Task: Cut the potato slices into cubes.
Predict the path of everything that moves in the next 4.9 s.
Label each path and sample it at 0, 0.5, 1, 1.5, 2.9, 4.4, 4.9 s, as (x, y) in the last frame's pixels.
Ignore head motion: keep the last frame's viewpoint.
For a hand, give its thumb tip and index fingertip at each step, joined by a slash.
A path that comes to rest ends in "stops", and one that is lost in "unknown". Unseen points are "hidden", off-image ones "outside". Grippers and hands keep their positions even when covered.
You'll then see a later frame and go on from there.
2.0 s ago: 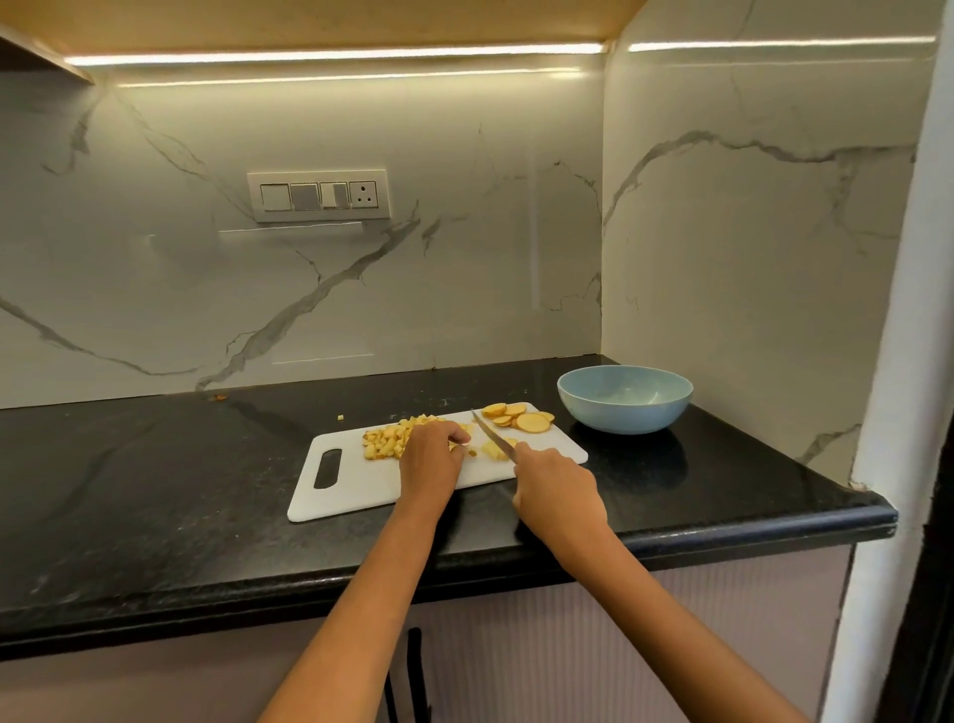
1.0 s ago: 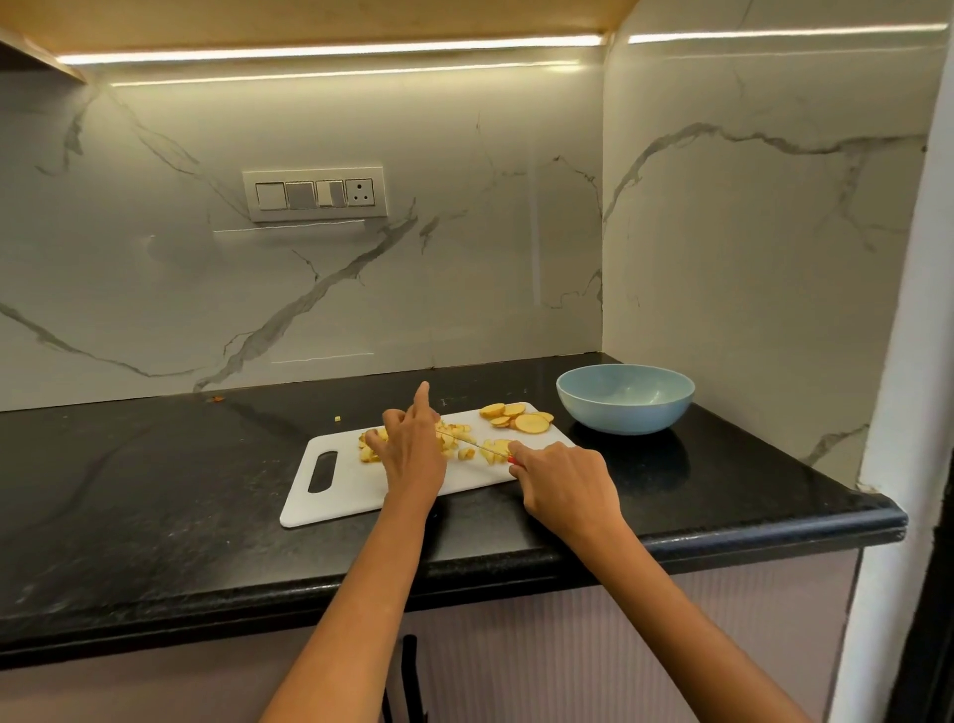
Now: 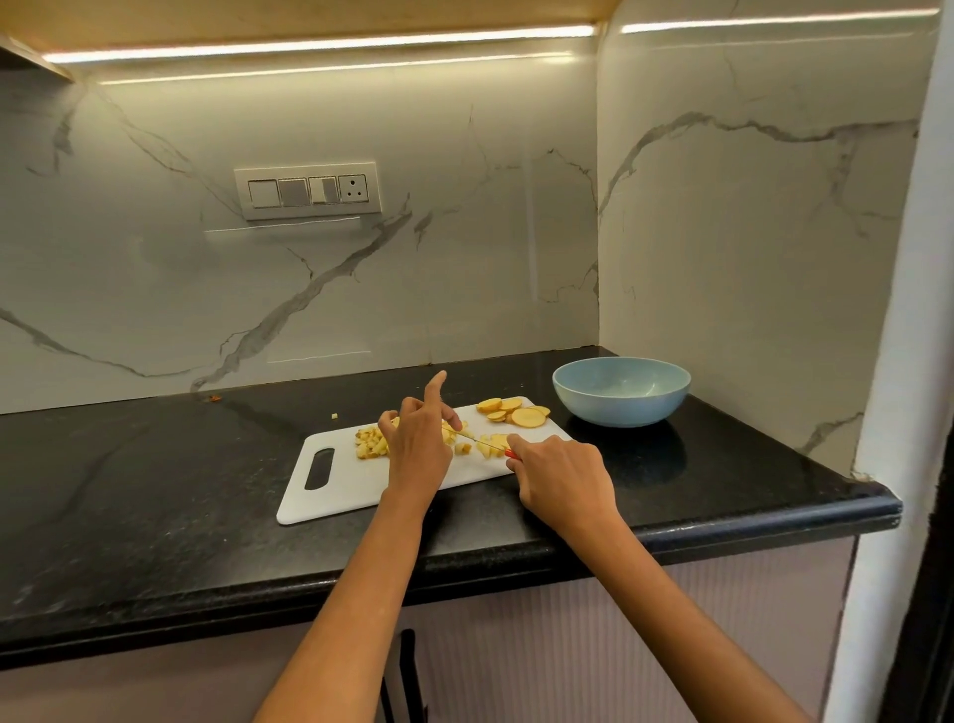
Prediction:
red-handled knife: (490, 446) (492, 447) (495, 436) (501, 440) (500, 344) stops
chopped potato pieces: (490, 446) (490, 446) (490, 446) (490, 446) (451, 425) (461, 426) hidden
left hand: (432, 433)/(435, 366) (439, 442)/(441, 367) (436, 428)/(448, 362) (440, 439)/(441, 362) (480, 433)/(477, 426) (445, 417)/(475, 415) (505, 412)/(493, 397)
right hand: (499, 443)/(502, 419) (500, 446)/(502, 423) (511, 440)/(514, 420) (514, 441)/(521, 431) (521, 359)/(523, 366) (516, 352)/(518, 358) (511, 354)/(513, 358)

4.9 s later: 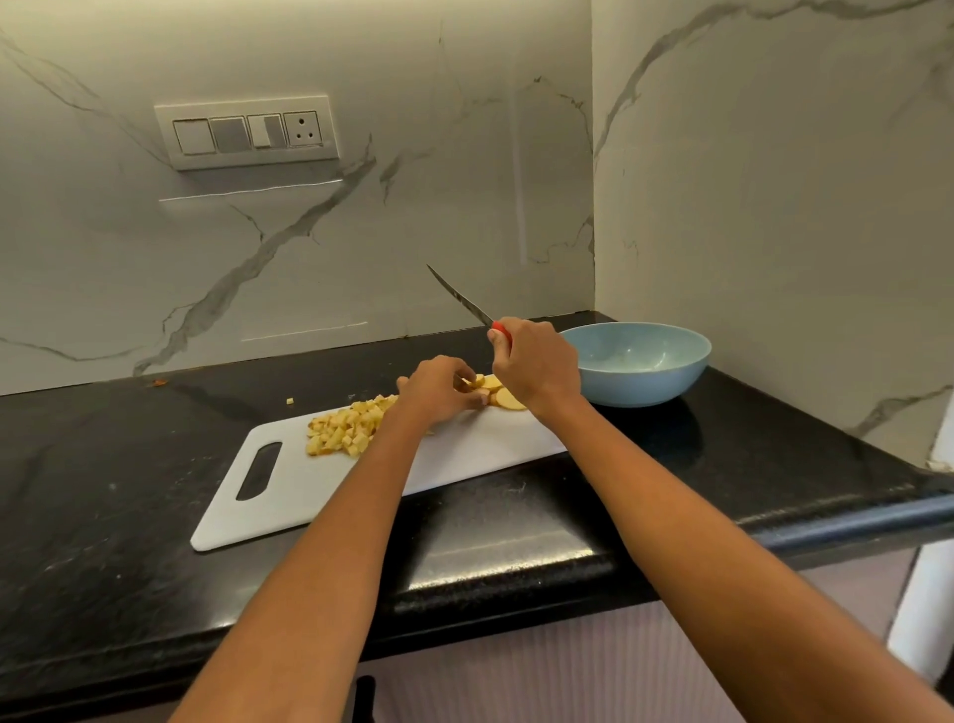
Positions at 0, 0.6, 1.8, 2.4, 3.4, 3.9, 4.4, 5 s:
red-handled knife: (473, 307) (478, 304) (481, 307) (481, 307) (500, 330) (495, 421) (494, 428) (496, 433)
small potato slice: (477, 392) (472, 383) (475, 386) (473, 394) (479, 429) stops
left hand: (488, 392)/(474, 374) (473, 379)/(470, 356) (472, 387)/(474, 377) (467, 382)/(471, 372) (477, 414)/(478, 402) (481, 417)/(477, 419) stops
right hand: (492, 322)/(496, 326) (498, 321)/(502, 325) (502, 322)/(508, 330) (503, 322)/(509, 328) (518, 345)/(519, 320) (515, 446)/(508, 420) (509, 450)/(511, 434) (516, 461)/(512, 436)

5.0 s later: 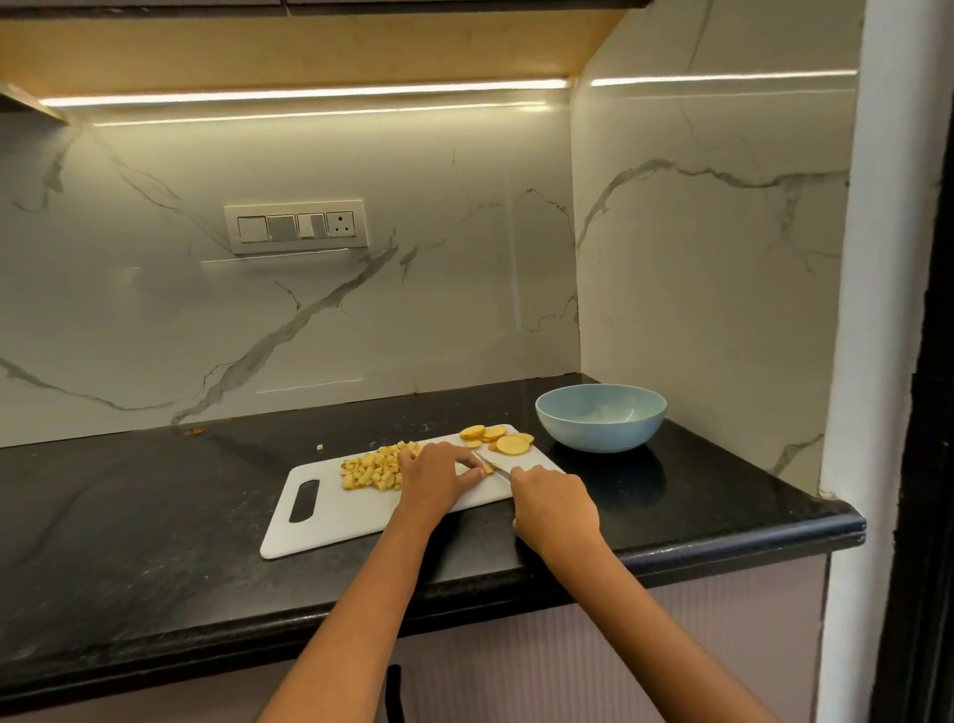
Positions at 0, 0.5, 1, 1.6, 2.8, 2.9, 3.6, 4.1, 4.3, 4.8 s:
left hand: (480, 459)/(480, 462) (475, 458)/(475, 456) (475, 460)/(477, 463) (474, 461)/(476, 462) (470, 461)/(471, 460) (470, 462)/(472, 464) (472, 465)/(480, 453) (478, 463)/(486, 457) (471, 460)/(470, 444) (469, 461)/(466, 457)

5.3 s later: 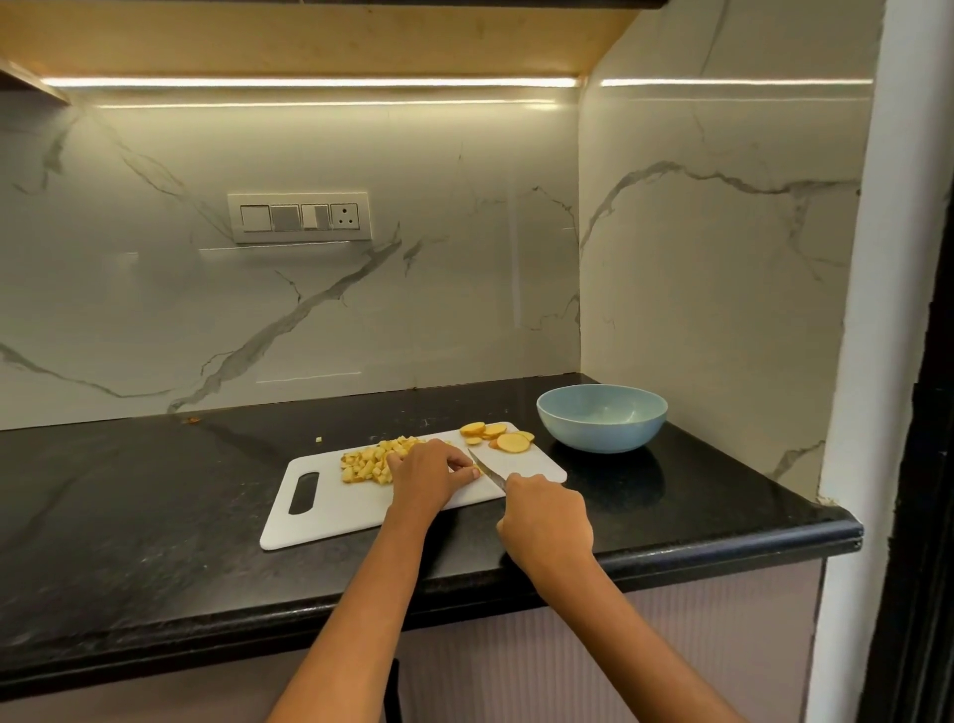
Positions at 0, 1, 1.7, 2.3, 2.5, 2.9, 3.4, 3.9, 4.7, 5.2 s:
red-handled knife: (492, 474) (487, 476) (481, 473) (483, 479) (482, 477) (479, 475) (513, 470) (468, 475) (457, 450) (493, 414)
small potato slice: (477, 471) (481, 472) (483, 471) (482, 470) (482, 469) (480, 469) (477, 470) (441, 456) (439, 456) hidden
left hand: (475, 460)/(470, 460) (466, 461)/(463, 459) (465, 459)/(462, 464) (462, 461)/(457, 462) (464, 461)/(459, 463) (461, 460)/(456, 464) (434, 443)/(441, 437) (397, 446)/(411, 427) (424, 431)/(421, 423) (483, 459)/(494, 452)
right hand: (498, 501)/(504, 481) (501, 500)/(504, 483) (501, 497)/(499, 479) (492, 500)/(497, 484) (492, 499)/(498, 484) (494, 492)/(494, 480) (519, 493)/(523, 481) (477, 494)/(485, 480) (473, 470)/(470, 453) (508, 436)/(505, 417)

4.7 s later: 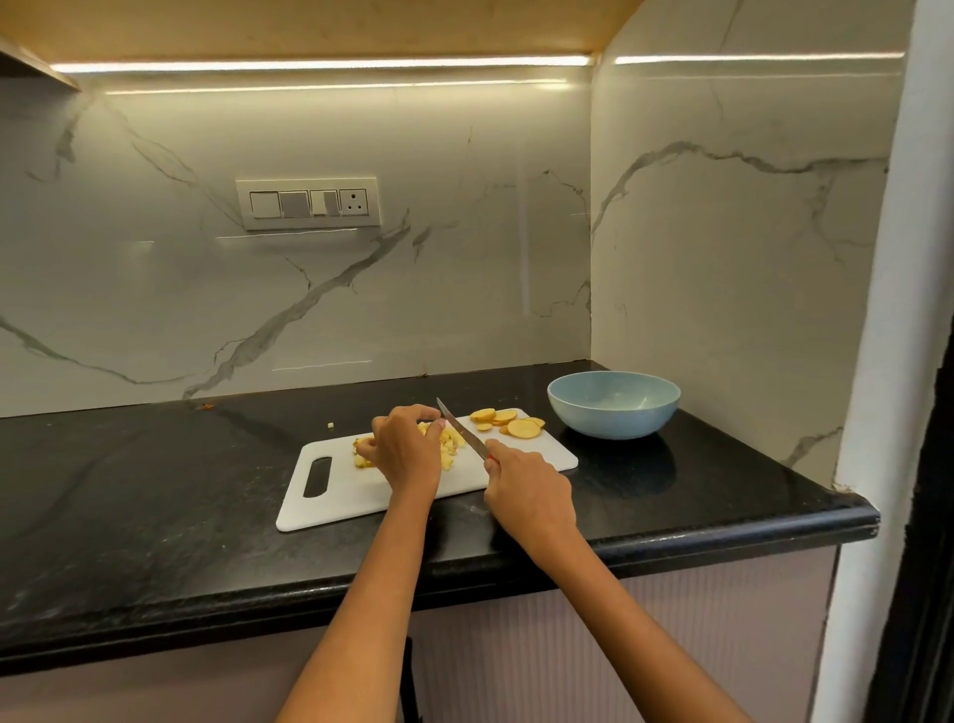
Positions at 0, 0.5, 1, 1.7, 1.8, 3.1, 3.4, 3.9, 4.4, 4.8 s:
red-handled knife: (468, 435) (504, 400) (502, 351) (500, 342) (502, 344) (508, 449) (508, 449) (510, 452) (522, 433) (528, 429)
small potato slice: (483, 428) hidden hidden (488, 427) (491, 425) (497, 449) (497, 449) (500, 450) stops
left hand: (435, 416)/(432, 408) (494, 444)/(505, 438) (488, 426)/(485, 422) (492, 418)/(471, 419) (497, 413)/(477, 416) (491, 438)/(490, 436) (494, 440)/(495, 435) (495, 440)/(495, 440) (490, 436)/(495, 433) (489, 441)/(514, 431)
right hand: (484, 455)/(481, 438) (519, 421)/(516, 402) (519, 370)/(519, 353) (514, 363)/(512, 348) (516, 363)/(515, 346) (516, 471)/(520, 455) (517, 474)/(519, 462) (523, 473)/(520, 464) (537, 462)/(538, 453) (539, 455)/(541, 436)

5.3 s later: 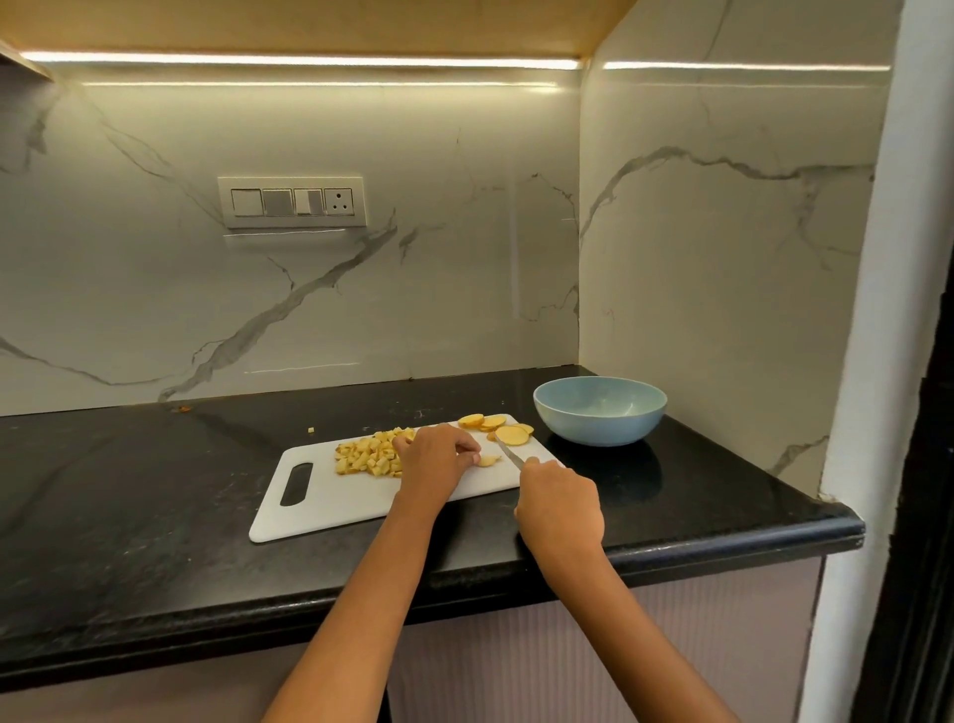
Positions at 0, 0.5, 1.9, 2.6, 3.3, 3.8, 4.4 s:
red-handled knife: (514, 458) (507, 455) (489, 465) (510, 410) (503, 327) (504, 318) (510, 321)
small potato slice: (487, 462) (487, 460) (494, 464) (492, 456) (452, 444) hidden hidden
left hand: (476, 443)/(476, 440) (481, 447)/(476, 448) (477, 445)/(477, 452) (504, 447)/(503, 444) (429, 424)/(429, 411) (520, 439)/(511, 407) (492, 426)/(499, 427)
right hand: (522, 481)/(522, 467) (512, 486)/(517, 461) (489, 495)/(490, 485) (526, 428)/(523, 424) (515, 367)/(524, 340) (517, 347)/(525, 321) (524, 357)/(532, 329)

